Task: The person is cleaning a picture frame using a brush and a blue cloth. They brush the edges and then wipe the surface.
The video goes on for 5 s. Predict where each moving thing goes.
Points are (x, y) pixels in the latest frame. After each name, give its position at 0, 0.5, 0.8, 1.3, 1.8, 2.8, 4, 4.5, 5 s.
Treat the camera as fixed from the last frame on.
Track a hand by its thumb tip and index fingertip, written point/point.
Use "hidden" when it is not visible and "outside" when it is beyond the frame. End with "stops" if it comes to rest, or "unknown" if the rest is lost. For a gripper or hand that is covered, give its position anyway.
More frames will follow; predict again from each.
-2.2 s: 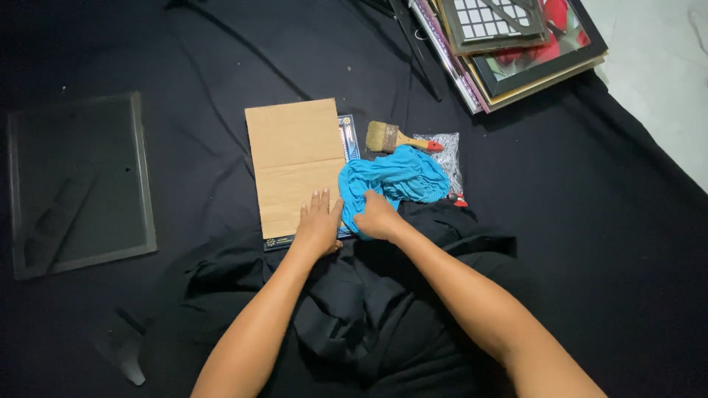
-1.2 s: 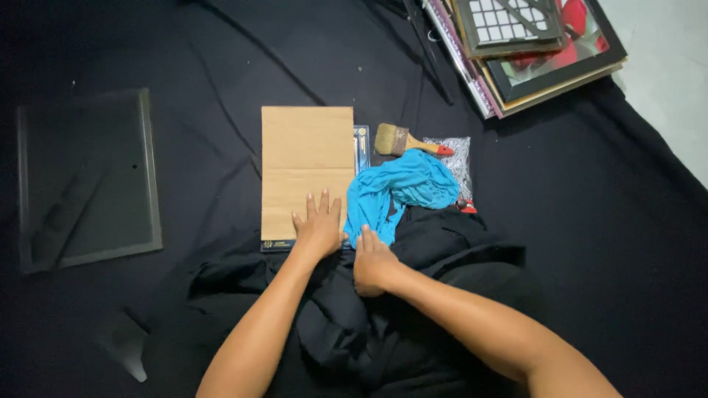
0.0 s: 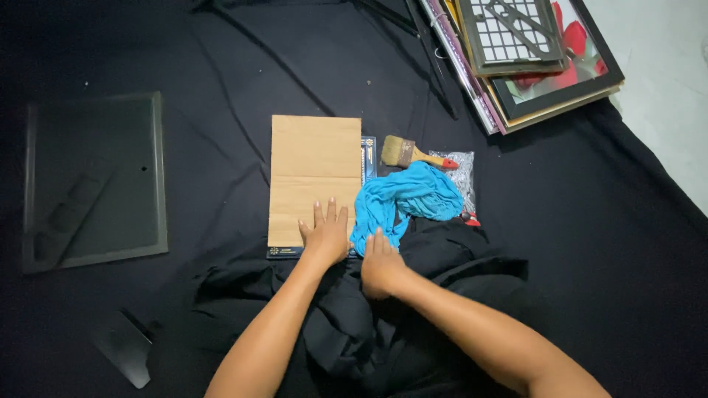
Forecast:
blue cloth: (403, 197) (405, 196) (410, 195) (414, 190) (402, 181) (393, 203) (468, 188) (468, 188) (451, 184)
wooden paintbrush with red tip: (414, 155) (414, 155) (414, 155) (414, 155) (414, 155) (414, 155) (416, 154) (427, 145) (429, 143)
right hand: (370, 284)/(372, 235) (362, 283)/(369, 237) (365, 241)/(376, 235) (367, 198)/(377, 188) (371, 178)/(382, 177) (391, 243)/(388, 239) (428, 165)/(438, 159) (432, 163)/(440, 147) (442, 144)/(443, 131)

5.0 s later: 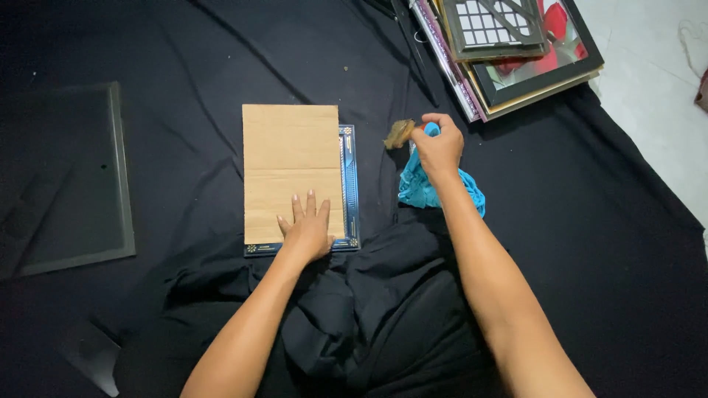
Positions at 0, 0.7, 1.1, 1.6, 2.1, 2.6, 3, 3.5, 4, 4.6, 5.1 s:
wooden paintbrush with red tip: (407, 133) (392, 139) (389, 148) (382, 124) (386, 129) (409, 116) (402, 125) (357, 183) (353, 192) (348, 190) (348, 178)
right hand: (421, 133)/(422, 119) (393, 135)/(394, 133) (393, 170)/(386, 161) (387, 156)/(383, 128) (396, 134)/(389, 128) (392, 128)/(410, 103) (407, 113)/(410, 118) (354, 173)/(359, 177) (347, 181)/(359, 187) (347, 174)/(358, 184) (347, 168)/(354, 174)

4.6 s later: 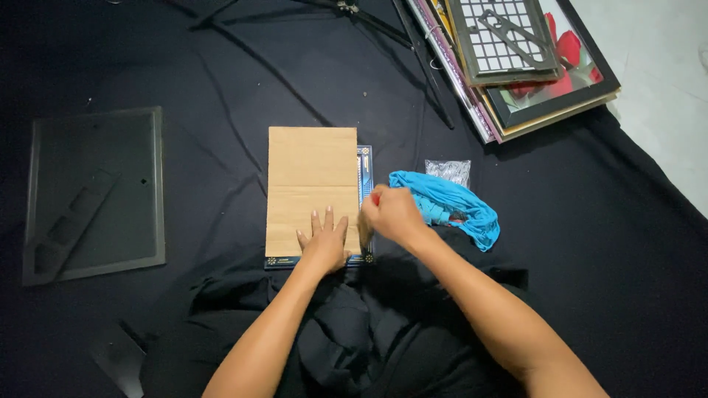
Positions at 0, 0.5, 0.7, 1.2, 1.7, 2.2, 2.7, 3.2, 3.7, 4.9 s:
wooden paintbrush with red tip: (368, 214) (370, 203) (377, 188) (370, 205) (373, 188) (378, 180) (371, 194) (369, 156) (374, 152) (393, 150)
left hand: (347, 254)/(344, 220) (349, 255)/(344, 218) (350, 264)/(344, 219) (350, 267)/(344, 218) stops
right hand: (368, 199)/(379, 209) (368, 193)/(375, 200) (377, 177)/(381, 187) (372, 193)/(378, 201) (374, 180)/(374, 184) (384, 171)/(380, 171) (373, 185)/(377, 185) (371, 161)/(373, 158) (374, 152)/(380, 148) (400, 144)/(398, 146)

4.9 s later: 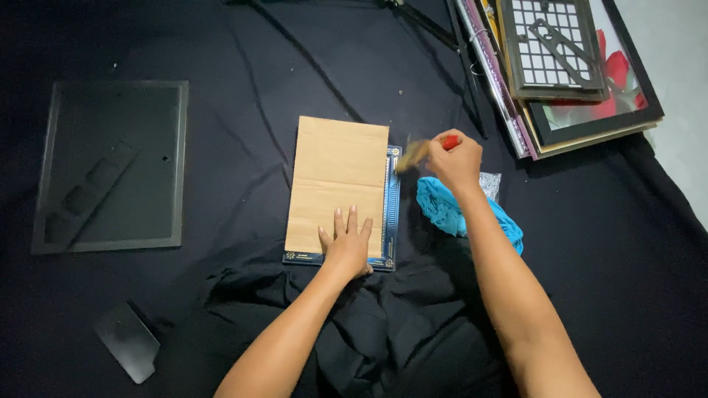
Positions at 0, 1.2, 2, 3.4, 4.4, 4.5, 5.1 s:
wooden paintbrush with red tip: (424, 151) (417, 148) (413, 147) (389, 241) (411, 239) (405, 230) (404, 238)
left hand: (368, 271)/(367, 220) (368, 271)/(367, 221) (368, 272)/(366, 220) (364, 267)/(364, 217) (357, 271)/(365, 216) (357, 269)/(365, 216) (353, 267)/(364, 214)
right hand: (432, 147)/(430, 148) (422, 149)/(420, 145) (415, 149)/(415, 145) (387, 233)/(391, 237) (410, 234)/(411, 233) (407, 226)/(406, 225) (404, 232)/(404, 234)

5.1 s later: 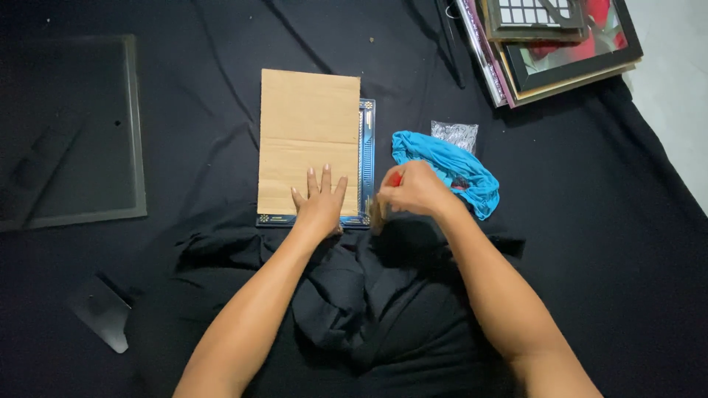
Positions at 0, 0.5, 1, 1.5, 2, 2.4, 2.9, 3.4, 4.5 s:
wooden paintbrush with red tip: (383, 201) (385, 188) (385, 204) (382, 186) (383, 166) (378, 176) (382, 150) (387, 138) (404, 136)
blue-bordered picture frame: (367, 163) (367, 163) (367, 163) (367, 163) (367, 163) (367, 163) (367, 163) (367, 163) (377, 174)
right hand: (381, 196)/(382, 198) (387, 184)/(385, 184) (384, 194)/(382, 195) (382, 183)/(382, 186) (387, 167)/(385, 170) (384, 165)/(381, 167) (388, 148)/(387, 147) (393, 142)/(390, 139) (417, 132)/(413, 130)

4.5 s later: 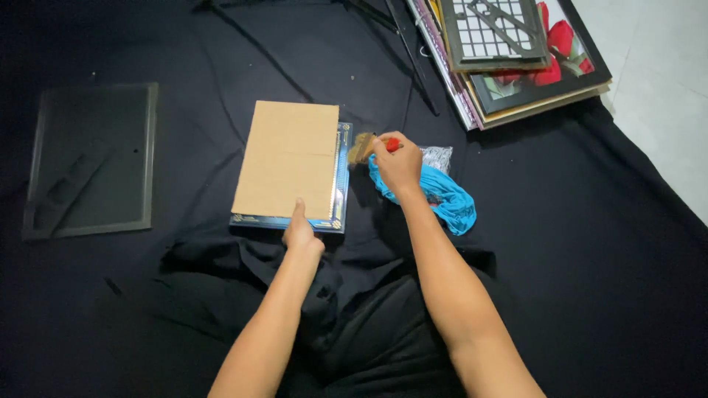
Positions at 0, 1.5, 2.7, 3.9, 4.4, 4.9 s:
wooden paintbrush with red tip: (370, 147) (409, 147) (408, 187) (403, 176) (371, 184) (374, 169)
brown cardboard sheet: (290, 158) (322, 164) (331, 157) (304, 162) stops
blue-bordered picture frame: (342, 179) (316, 204) (305, 196) (318, 193) stops
left hand: (299, 189)/(290, 219) (279, 190)/(268, 180) (273, 178)/(256, 168) (263, 180)/(232, 171) (326, 223)/(335, 202) (331, 225)/(333, 207)
right hand: (381, 143)/(378, 141) (399, 140)/(404, 153) (392, 178)/(392, 169) (393, 141)/(393, 155) (372, 169)/(382, 185) (369, 175)/(378, 187)

